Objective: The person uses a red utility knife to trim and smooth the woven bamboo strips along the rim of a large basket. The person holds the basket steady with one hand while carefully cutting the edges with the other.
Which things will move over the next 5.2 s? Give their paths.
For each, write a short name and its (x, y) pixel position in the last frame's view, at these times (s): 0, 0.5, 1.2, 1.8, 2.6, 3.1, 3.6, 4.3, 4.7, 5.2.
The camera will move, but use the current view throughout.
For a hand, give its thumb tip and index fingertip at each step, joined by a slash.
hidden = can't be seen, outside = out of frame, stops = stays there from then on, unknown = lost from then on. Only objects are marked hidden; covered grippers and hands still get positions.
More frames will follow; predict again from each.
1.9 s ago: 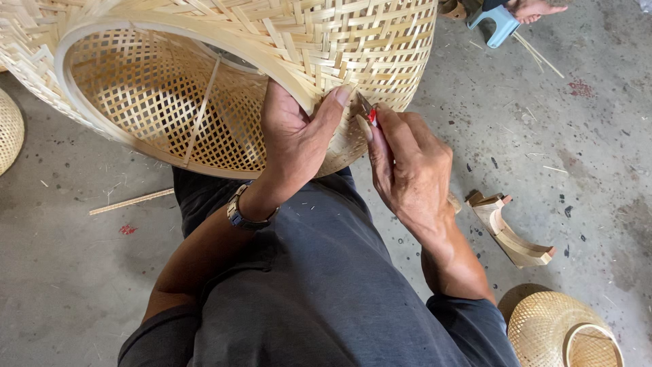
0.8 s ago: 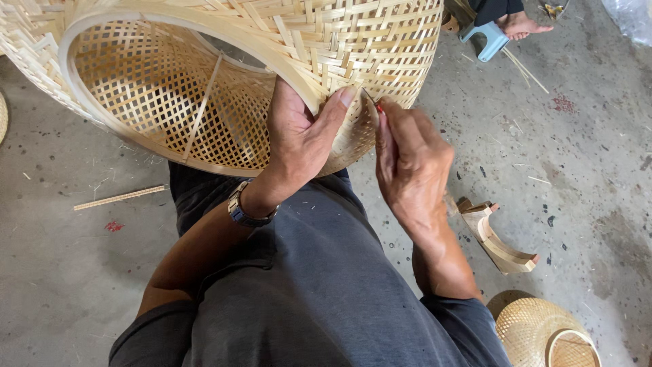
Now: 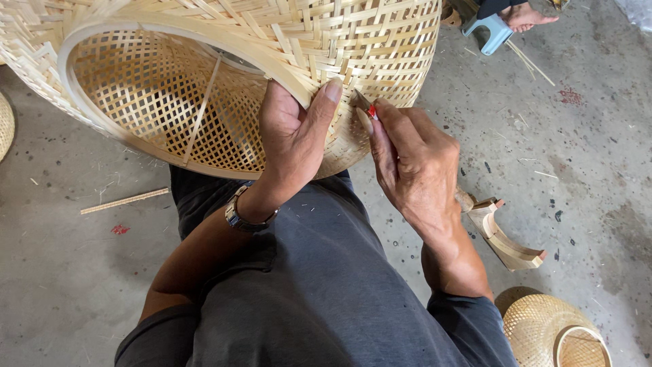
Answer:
large woven bamboo basket: (239, 66) (240, 67) (235, 66) (233, 66) (235, 65) (238, 63) (234, 46) (210, 63) (214, 81) (204, 77)
red utility knife: (372, 111) (378, 104) (384, 116) (374, 101) (372, 101) (374, 96) (466, 54) (405, 117) (395, 126) (392, 122)
left hand: (331, 89)/(320, 69) (331, 90)/(320, 66) (314, 81)/(317, 74) (322, 89)/(320, 71) (325, 92)/(320, 76) (327, 93)/(323, 81) (279, 79)/(313, 75) (336, 28)/outside (333, 79)/(297, 22) (317, 76)/(276, 26)
right hand: (369, 120)/(377, 105) (377, 113)/(388, 95) (378, 122)/(387, 107) (375, 111)/(381, 97) (371, 112)/(380, 96) (370, 106)/(386, 88) (427, 50)/outside (375, 113)/(381, 90) (365, 125)/(369, 102) (358, 122)/(368, 94)

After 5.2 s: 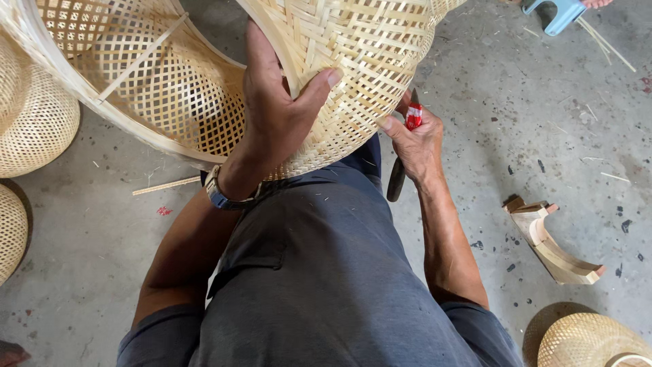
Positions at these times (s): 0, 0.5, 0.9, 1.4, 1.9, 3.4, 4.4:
large woven bamboo basket: (219, 73) (213, 72) (189, 74) (191, 78) (200, 79) stops
red utility knife: (414, 118) (408, 118) (403, 188) (361, 120) (346, 114) (346, 121) (349, 125)
left hand: (330, 70)/(287, 19) (322, 76)/(278, 20) (297, 61)/(245, 16) (309, 63)/(244, 14) (319, 68)/(254, 23) (313, 68)/(254, 19) (308, 68)/(252, 13)
right hand: (377, 118)/(389, 88) (373, 118)/(387, 82) (408, 104)/(401, 85) (350, 132)/(364, 99) (340, 128)/(351, 95) (343, 132)/(348, 108) (344, 134)/(351, 113)

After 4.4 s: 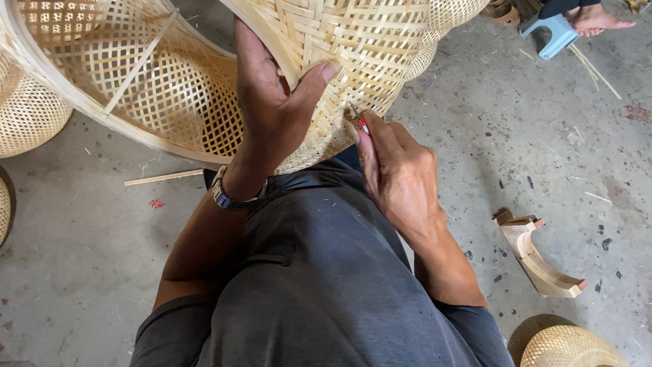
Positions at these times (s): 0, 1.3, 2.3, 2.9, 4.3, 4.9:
red utility knife: (364, 124) (367, 103) (372, 103) (381, 114) (376, 99) (375, 95)
left hand: (327, 67)/(276, 10) (333, 74)/(295, 21) (335, 81)/(302, 27) (320, 57)/(299, 20) (327, 63)/(304, 27) (326, 64)/(305, 30)
right hand: (359, 133)/(366, 112) (365, 111)/(375, 90) (370, 112)/(378, 90) (374, 122)/(379, 107) (376, 108)/(383, 93) (371, 105)/(382, 91)

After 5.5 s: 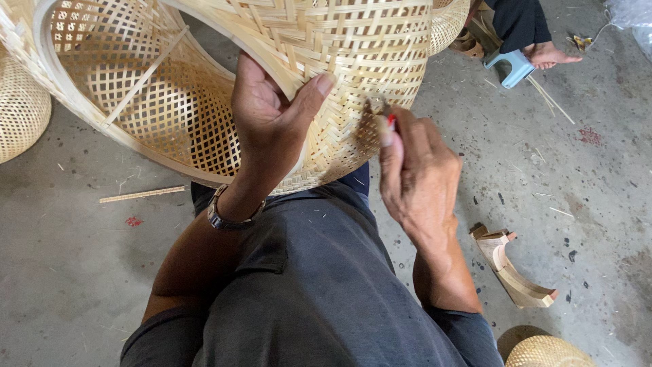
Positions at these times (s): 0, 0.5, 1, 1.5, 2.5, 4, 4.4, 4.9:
large woven bamboo basket: (219, 80) (243, 44) (246, 44) (254, 45) (249, 47) stops
red utility knife: (391, 120) (386, 122) (391, 120) (387, 123) (387, 112) (403, 119) (390, 121) (376, 118)
left hand: (323, 77)/(291, 36) (319, 73)/(290, 45) (301, 63)/(272, 31) (284, 59)/(255, 18) (285, 62)/(255, 24) (288, 68)/(249, 31) (299, 73)/(260, 36) (309, 76)/(274, 49)
right hand: (382, 123)/(385, 112) (373, 127)/(412, 77) (378, 123)/(417, 78) (373, 130)/(415, 78) (376, 115)/(394, 77) (395, 123)/(428, 80) (381, 130)/(419, 74) (362, 130)/(410, 66)

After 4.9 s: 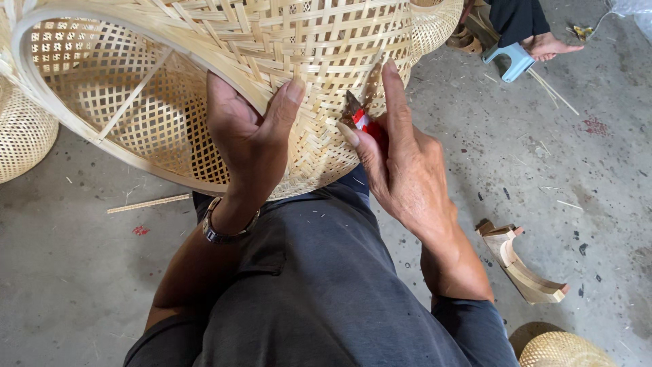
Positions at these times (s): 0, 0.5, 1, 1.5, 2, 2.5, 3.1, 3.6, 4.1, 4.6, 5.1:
red utility knife: (363, 122) (352, 116) (383, 114) (337, 123) (405, 128) (386, 89) (375, 82) (457, 83) (432, 117) (408, 124) (398, 109)
left hand: (295, 83)/(258, 58) (301, 88)/(267, 58) (310, 86)/(273, 57) (293, 87)/(249, 52) (253, 81)/(219, 35) (243, 61)/(230, 12) (251, 64)/(244, 23) (240, 65)/(233, 22) (242, 68)/(236, 23) (247, 71)/(233, 27) (252, 82)/(235, 35)
right hand: (350, 134)/(394, 69) (340, 129)/(356, 86) (353, 132)/(355, 88) (331, 132)/(343, 87) (367, 120)/(362, 99) (344, 119)/(333, 71) (337, 121)/(329, 69) (396, 77)/(417, 52) (387, 101)/(403, 75) (348, 113)/(379, 80) (327, 113)/(372, 76)

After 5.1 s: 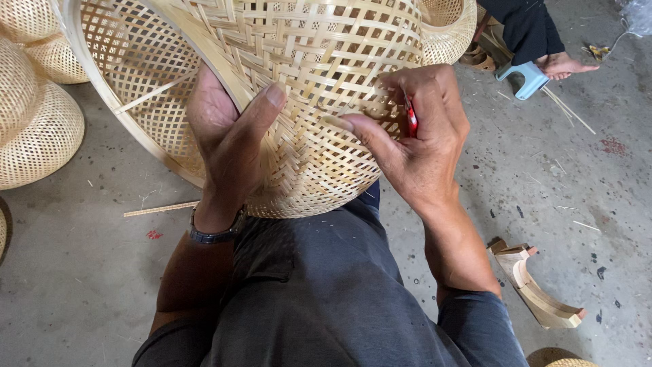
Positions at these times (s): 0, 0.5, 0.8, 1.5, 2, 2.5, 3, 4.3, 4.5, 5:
large woven bamboo basket: (255, 76) (258, 76) (259, 76) (257, 63) (316, 125) (310, 143) (306, 145) (298, 89) (228, 97) (225, 108)
red utility knife: (412, 120) (397, 125) (398, 125) (432, 99) (433, 135) (398, 153) (388, 156) (456, 206) (411, 124) (364, 109)
left hand: (274, 91)/(260, 48) (277, 91)/(260, 47) (278, 94)/(261, 50) (277, 69)/(267, 35) (328, 69)/(330, 79) (350, 110)/(372, 95) (350, 106)/(375, 89) (330, 17)/(325, 11) (317, 39)/(291, 16) (312, 82)/(263, 49)
right hand: (342, 122)/(387, 88) (349, 106)/(379, 78) (364, 97)/(382, 81) (429, 108)/(428, 64) (433, 153)/(411, 98) (393, 180)/(350, 134) (386, 173)/(351, 153) (459, 130)/(465, 99) (399, 123)/(420, 74) (359, 114)/(376, 66)

